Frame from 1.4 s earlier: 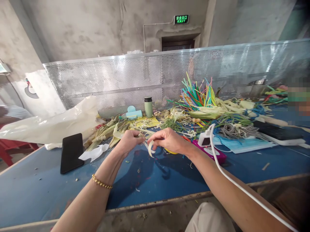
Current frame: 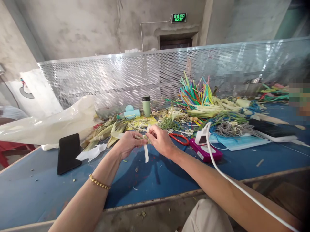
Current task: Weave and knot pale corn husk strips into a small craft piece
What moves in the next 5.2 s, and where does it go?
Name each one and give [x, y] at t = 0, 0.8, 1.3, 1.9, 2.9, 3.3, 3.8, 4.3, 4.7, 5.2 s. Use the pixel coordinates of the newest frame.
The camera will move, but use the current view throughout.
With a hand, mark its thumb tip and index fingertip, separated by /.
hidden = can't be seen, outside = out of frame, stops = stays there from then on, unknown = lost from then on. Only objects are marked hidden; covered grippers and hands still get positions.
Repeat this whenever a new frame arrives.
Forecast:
left hand: [151, 143]/[146, 142] [147, 141]/[144, 142] [147, 139]/[141, 141] [145, 140]/[142, 141] [144, 141]/[139, 143] [147, 142]/[141, 144] [146, 141]/[143, 142] [147, 142]/[143, 142] [147, 144]/[143, 143] [147, 147]/[147, 147]
right hand: [148, 134]/[149, 135] [149, 131]/[150, 135] [147, 139]/[149, 141] [149, 136]/[146, 137] [150, 136]/[151, 138] [150, 128]/[147, 130] [149, 137]/[151, 144] [150, 139]/[152, 144] [147, 140]/[148, 139] [145, 137]/[146, 141]

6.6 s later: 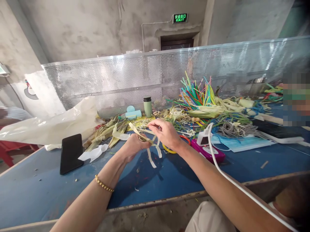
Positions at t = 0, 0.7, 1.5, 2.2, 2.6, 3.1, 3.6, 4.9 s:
pale woven corn husk strip piece: [148, 140] [146, 140] [149, 140] [150, 139] [149, 140] [148, 138] [144, 133] [143, 134]
left hand: [152, 145]/[147, 144] [151, 145]/[145, 146] [155, 141]/[151, 147] [154, 143]/[150, 147] [155, 143]/[151, 147] [152, 137]/[147, 142] [146, 129]/[144, 133] [143, 127]/[141, 132]
right hand: [149, 127]/[148, 128] [150, 139]/[150, 142] [150, 136]/[151, 139] [152, 138]/[153, 138] [150, 136]/[152, 138] [152, 128]/[152, 131] [145, 137]/[152, 145] [145, 137]/[151, 145]

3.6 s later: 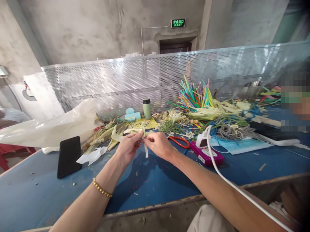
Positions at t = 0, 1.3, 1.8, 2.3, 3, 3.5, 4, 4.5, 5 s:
pale woven corn husk strip piece: [144, 135] [142, 136] [146, 136] [148, 136] [149, 139] stops
left hand: [145, 132]/[143, 136] [143, 130]/[140, 134] [149, 134]/[149, 137] [151, 138]/[148, 142] [155, 143]/[151, 148] [155, 143]/[152, 148] [153, 147]/[148, 149] [154, 144]/[149, 147] [154, 142]/[150, 146]
right hand: [144, 140]/[151, 147] [144, 139]/[150, 147] [147, 132]/[149, 136] [149, 130]/[154, 137] [151, 135]/[150, 139] [149, 133]/[152, 136] [150, 130]/[154, 133] [151, 133]/[155, 135] [150, 138]/[152, 137]

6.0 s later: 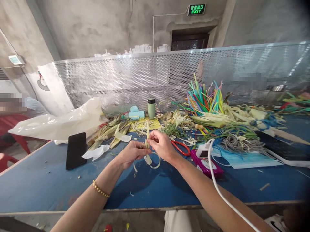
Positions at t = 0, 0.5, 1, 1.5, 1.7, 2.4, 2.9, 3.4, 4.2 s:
left hand: [152, 152]/[146, 155] [151, 155]/[149, 158] [150, 156]/[146, 158] [146, 146]/[142, 150] [147, 146]/[144, 146] [148, 146]/[144, 150] [146, 149]/[144, 149] [147, 149]/[144, 150] [148, 148]/[148, 146]
right hand: [148, 140]/[150, 141] [146, 143]/[149, 144] [147, 144]/[149, 145] [147, 142]/[148, 147] [147, 146]/[148, 150] [146, 145]/[147, 147] [145, 145]/[146, 146] [143, 144]/[146, 147] [141, 148]/[146, 152]

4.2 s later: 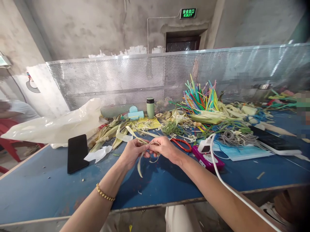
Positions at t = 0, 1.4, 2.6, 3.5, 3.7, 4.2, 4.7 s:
left hand: [153, 146]/[152, 144] [154, 153]/[149, 154] [155, 156]/[150, 157] [156, 150]/[153, 150] [155, 150]/[151, 150] [155, 149]/[152, 152] [153, 149]/[150, 152]
right hand: [146, 146]/[150, 151] [153, 148]/[152, 147] [150, 142]/[153, 143] [151, 138]/[153, 139] [151, 138]/[153, 139] [149, 141]/[151, 138] [151, 143]/[151, 137]

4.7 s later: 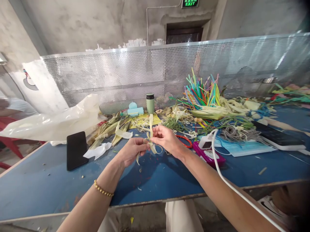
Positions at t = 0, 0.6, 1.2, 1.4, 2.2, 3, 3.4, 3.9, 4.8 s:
pale woven corn husk strip piece: [150, 140] [149, 142] [148, 143] [149, 142] [145, 135] [146, 135] [143, 136] [147, 139] [145, 139]
left hand: [153, 146]/[149, 148] [153, 147]/[149, 151] [154, 146]/[151, 150] [154, 145]/[150, 149] [144, 134]/[146, 136] [147, 135]/[147, 135] [145, 134]/[146, 137] [151, 141]/[150, 145] [146, 135]/[145, 147]
right hand: [150, 139]/[151, 133] [148, 141]/[151, 143] [146, 141]/[149, 142] [147, 139]/[148, 140] [146, 140]/[148, 146] [145, 142]/[150, 148] [148, 135]/[150, 141] [151, 139]/[151, 140] [148, 140]/[150, 143]

